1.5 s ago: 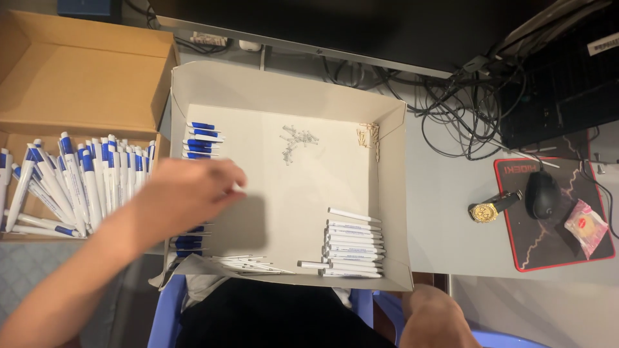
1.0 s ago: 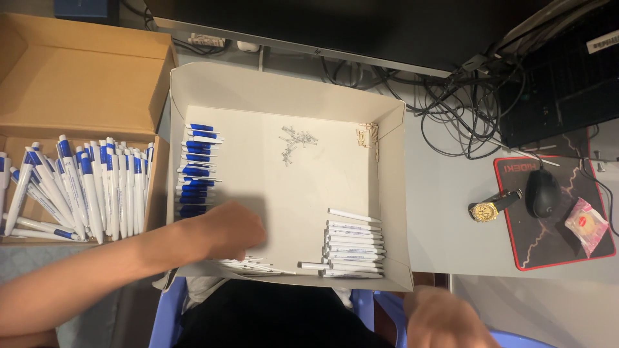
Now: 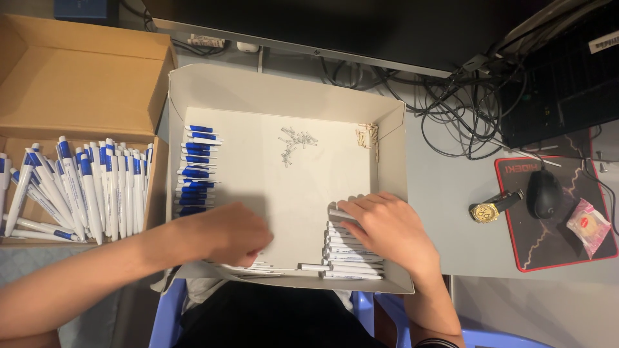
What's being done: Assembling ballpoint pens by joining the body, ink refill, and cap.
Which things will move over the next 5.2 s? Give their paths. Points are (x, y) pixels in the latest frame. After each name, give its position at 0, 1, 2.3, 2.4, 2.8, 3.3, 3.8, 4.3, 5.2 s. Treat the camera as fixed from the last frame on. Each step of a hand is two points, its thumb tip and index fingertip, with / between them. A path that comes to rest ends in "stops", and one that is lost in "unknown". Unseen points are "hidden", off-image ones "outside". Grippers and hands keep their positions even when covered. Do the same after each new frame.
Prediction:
white pen barrel: (341, 214) (337, 219) (355, 197) (368, 186) (358, 196) (371, 208) (360, 210) (339, 212) (311, 197)
thin white ink refill: (259, 253) (281, 152) (285, 156) (290, 169) (308, 192) (323, 189) (321, 189) (313, 195) (287, 183)
small metal spring: hidden hidden hidden hidden hidden (337, 188) (334, 190) (324, 197) hidden
left hand: (250, 257)/(241, 251) (272, 155)/(278, 148) (290, 158)/(293, 152) (296, 168)/(301, 158) (303, 189)/(299, 191) (301, 190)/(303, 193) (301, 191)/(301, 193) (307, 202)/(299, 199) (286, 191)/(281, 199)
right hand: (345, 224)/(343, 210) (352, 226)/(351, 218) (359, 212)/(348, 208) (358, 203)/(349, 199) (338, 191)/(335, 197) (347, 187)/(344, 192) (342, 191)/(336, 195) (329, 196)/(326, 199) (324, 200)/(314, 201)

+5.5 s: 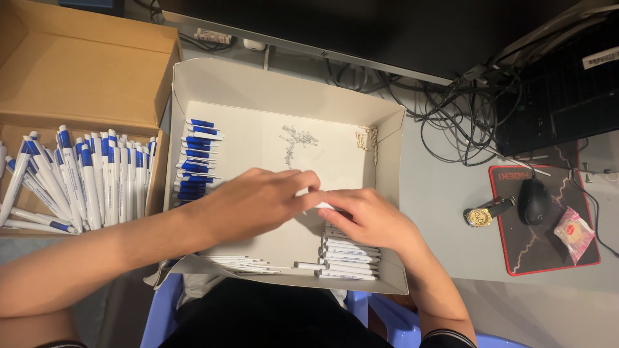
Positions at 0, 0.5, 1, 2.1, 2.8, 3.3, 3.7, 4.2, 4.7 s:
white pen barrel: (327, 205) hidden hidden (295, 204) (299, 204) (304, 201) (309, 199) (307, 202) (305, 205)
thin white ink refill: (303, 192) (307, 209) hidden hidden hidden hidden hidden hidden hidden
small beige click piece: hidden hidden hidden hidden hidden (359, 153) (319, 193) (310, 201) hidden
left hand: (289, 194)/(305, 198) (301, 210)/(323, 213) (310, 212)/(315, 211) (289, 200)/(288, 211) (292, 201)/(291, 211) (291, 193)/(292, 203) (307, 204)/(302, 200) (306, 208)/(302, 200) (305, 206)/(297, 202)
right hand: (322, 207)/(316, 211) (320, 215)/(329, 225) (318, 219)/(314, 221) (365, 160)/(362, 159) (363, 148)/(368, 147) (342, 151)/(352, 155) (329, 193)/(321, 197) (318, 199)/(314, 201) (315, 203)/(317, 207)

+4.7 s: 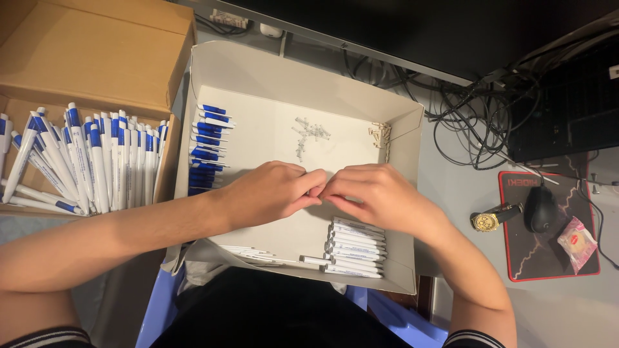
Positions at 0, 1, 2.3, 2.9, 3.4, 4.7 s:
white pen barrel: (318, 200) (314, 206) (335, 176) (336, 183) (328, 192) (323, 210)
blue pen cap with white clicker: (213, 109) hidden (259, 113) (309, 178) (312, 191) (278, 209)
left hand: (317, 201)/(309, 196) (255, 120)/(256, 123) (234, 100)/(243, 102) (304, 177)/(295, 175) (310, 194)/(299, 190) (285, 215)/(291, 214)
right hand: (329, 198)/(330, 203) (322, 207)/(315, 208) (336, 183)/(324, 174) (336, 185)/(320, 180) (326, 196)/(314, 187) (356, 215)/(343, 211)

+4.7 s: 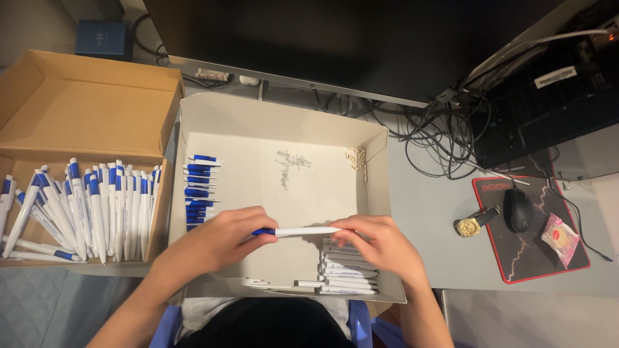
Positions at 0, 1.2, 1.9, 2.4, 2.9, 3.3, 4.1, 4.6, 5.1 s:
white pen barrel: (308, 231) (312, 231) (305, 231) (312, 231) (303, 232) (313, 228) (308, 255) (300, 250) (305, 246)
left hand: (272, 239)/(278, 238) (283, 238)/(274, 244) (288, 240)/(281, 237) (287, 236)/(269, 241) (289, 239)/(281, 236) (287, 235)/(269, 241) (281, 263)/(278, 257) (279, 260)/(284, 249) (282, 253)/(269, 262)
right hand: (339, 232)/(326, 230) (335, 232)/(326, 229) (336, 229)/(337, 244) (331, 233)/(325, 228) (332, 230)/(332, 242) (332, 233)/(321, 226) (329, 257)/(317, 244) (324, 256)/(318, 257) (328, 247)/(329, 259)

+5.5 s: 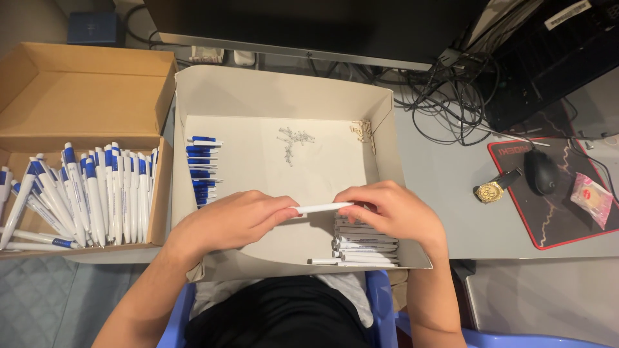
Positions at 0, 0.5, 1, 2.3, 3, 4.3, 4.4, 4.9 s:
white pen barrel: (323, 208) (316, 219) (335, 231) (334, 228) (335, 228) (330, 223) (330, 225) (206, 179)
blue pen cap with white clicker: hidden (276, 219) hidden hidden hidden (290, 217) (290, 219) (129, 151)
left hand: (292, 209)/(281, 227) (297, 227)/(293, 229) (303, 228)/(290, 243) (298, 223)/(300, 233) (298, 225)/(303, 227) (290, 226)/(307, 211) (290, 228)/(307, 212) (175, 174)/(161, 157)
right hand: (341, 209)/(331, 209) (346, 210)/(351, 228) (352, 223)/(349, 231) (350, 229)/(345, 226) (345, 231)/(358, 238) (357, 215)/(368, 237) (358, 214)/(371, 237) (354, 235)/(346, 220)

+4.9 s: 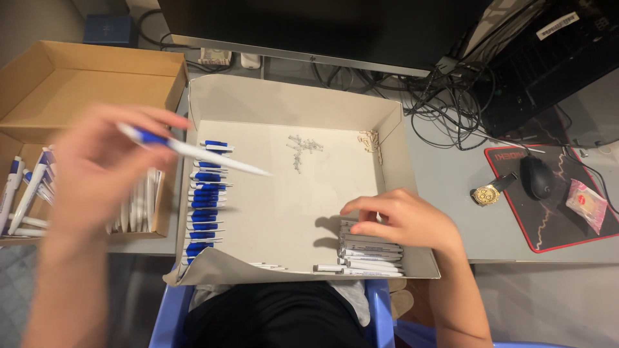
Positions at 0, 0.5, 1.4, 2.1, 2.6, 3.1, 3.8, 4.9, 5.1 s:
white pen barrel: (219, 159) (112, 159) hidden (165, 181) stops
blue pen cap with white clicker: (145, 136) (99, 104) hidden (163, 151) stops
white pen barrel: hidden hidden hidden hidden hidden (352, 228) (350, 227) (355, 199) (357, 195)
thin white ink refill: hidden hidden hidden hidden hidden (295, 134) hidden (353, 210) (347, 205)
left hand: (185, 162)/(174, 144) (101, 102)/(97, 85) (230, 168)/(227, 154) (245, 255)/(245, 263) (274, 212)/(271, 212) (286, 142)/(287, 136) (285, 141)/(279, 146) (336, 208)/(328, 206) (332, 207)/(330, 202)
right hand: (353, 230)/(346, 217) (355, 242)/(360, 234) (357, 238)/(363, 237) (360, 241)/(362, 241) (361, 242)/(363, 242) (362, 238)/(363, 234) (360, 236)/(362, 234) (354, 215)/(350, 219) (358, 210)/(352, 217)

